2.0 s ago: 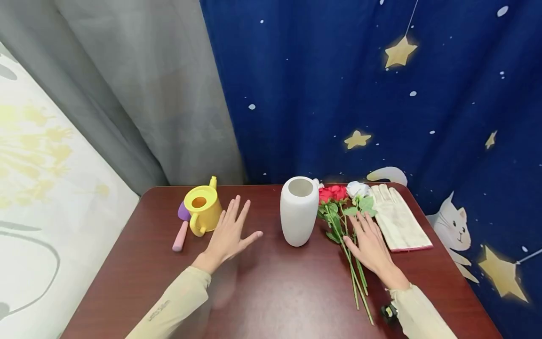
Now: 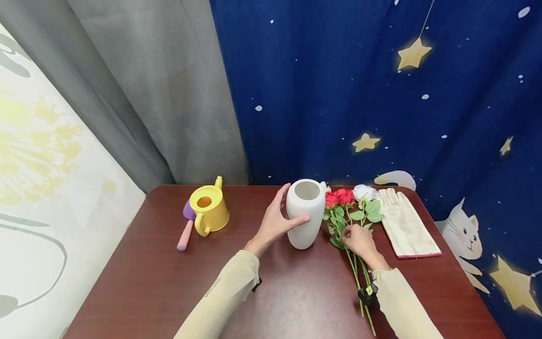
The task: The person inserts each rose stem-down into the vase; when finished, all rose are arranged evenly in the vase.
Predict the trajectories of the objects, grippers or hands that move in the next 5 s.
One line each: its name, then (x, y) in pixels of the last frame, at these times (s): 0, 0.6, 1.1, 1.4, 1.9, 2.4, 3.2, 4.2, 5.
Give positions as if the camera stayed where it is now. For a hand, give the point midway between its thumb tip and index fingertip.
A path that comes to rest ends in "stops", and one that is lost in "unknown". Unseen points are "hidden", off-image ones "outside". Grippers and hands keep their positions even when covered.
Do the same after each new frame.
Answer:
red rose: (346, 237) (353, 227) (367, 227) (380, 224) (398, 211) (403, 199) (412, 171) (398, 153) (372, 152)
right hand: (338, 238) (349, 226) (365, 222) (376, 218) (402, 208) (405, 199) (406, 167) (372, 157) (346, 163)

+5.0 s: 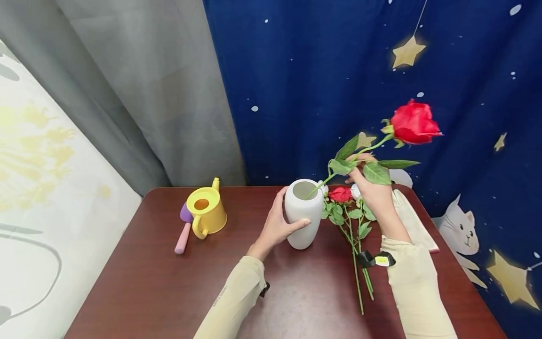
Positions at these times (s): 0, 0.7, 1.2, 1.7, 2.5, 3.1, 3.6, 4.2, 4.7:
red rose: (368, 151) (363, 152) (326, 164) stops
white rose: (343, 231) (343, 231) (343, 231) (343, 231) (343, 231) (341, 227) (343, 231) (373, 213) (389, 211)
right hand: (343, 163) (328, 174) (321, 185) (345, 213) (338, 222) (332, 226) (332, 224) (368, 215) (390, 211)

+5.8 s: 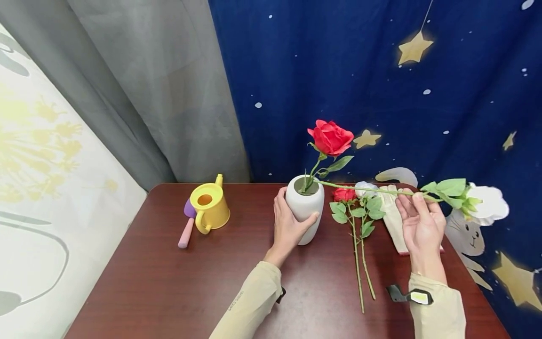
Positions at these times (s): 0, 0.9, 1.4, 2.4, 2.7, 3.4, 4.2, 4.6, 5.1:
white rose: (419, 195) (421, 166) (398, 155) (339, 153) (331, 160) (309, 166) stops
red rose: (354, 234) (354, 234) (354, 234) (354, 234) (354, 234) (354, 234) (352, 228) (359, 223) (360, 217)
right hand: (413, 195) (398, 172) (364, 168) (318, 177) (314, 179) (349, 210) (350, 228) (357, 227) (362, 218)

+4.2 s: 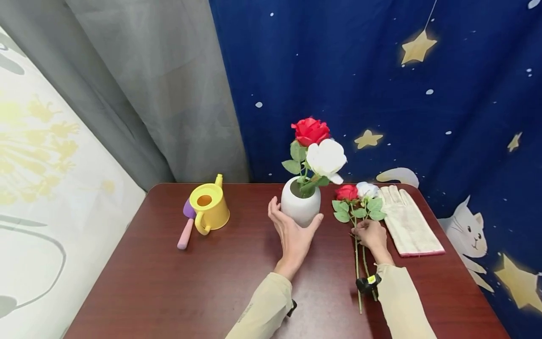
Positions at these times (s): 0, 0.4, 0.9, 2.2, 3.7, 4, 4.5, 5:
red rose: (356, 232) (364, 227) (367, 221) (385, 226) (416, 218) (428, 207) (444, 190) (440, 179)
right hand: (351, 230) (358, 228) (364, 219) (382, 220) (419, 209) (429, 200) (440, 182) (427, 170)

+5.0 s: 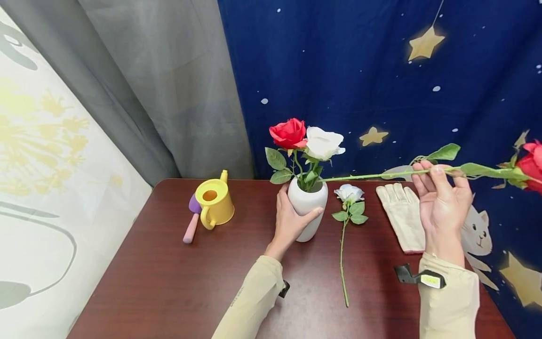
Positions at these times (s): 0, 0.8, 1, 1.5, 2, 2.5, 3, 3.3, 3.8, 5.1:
red rose: (445, 171) (431, 152) (421, 148) (387, 155) (374, 156) (363, 156) (343, 171) (341, 170) (332, 174) (328, 172)
right hand: (432, 167) (405, 153) (392, 153) (356, 161) (339, 167) (328, 172) (320, 183) (320, 185) (321, 189) (350, 223)

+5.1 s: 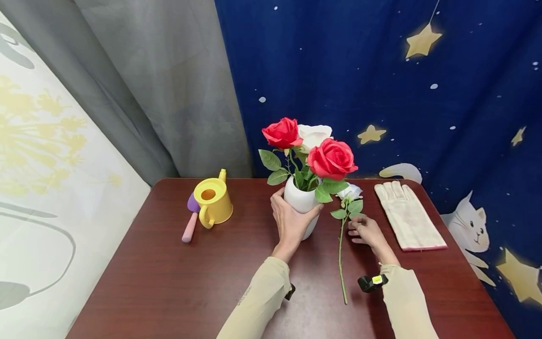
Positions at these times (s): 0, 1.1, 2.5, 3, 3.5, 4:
white rose: (342, 231) (346, 230) (387, 220) (406, 220) (407, 221) (416, 215)
right hand: (349, 221) (343, 226) (380, 216) (406, 216) (411, 219) (419, 210)

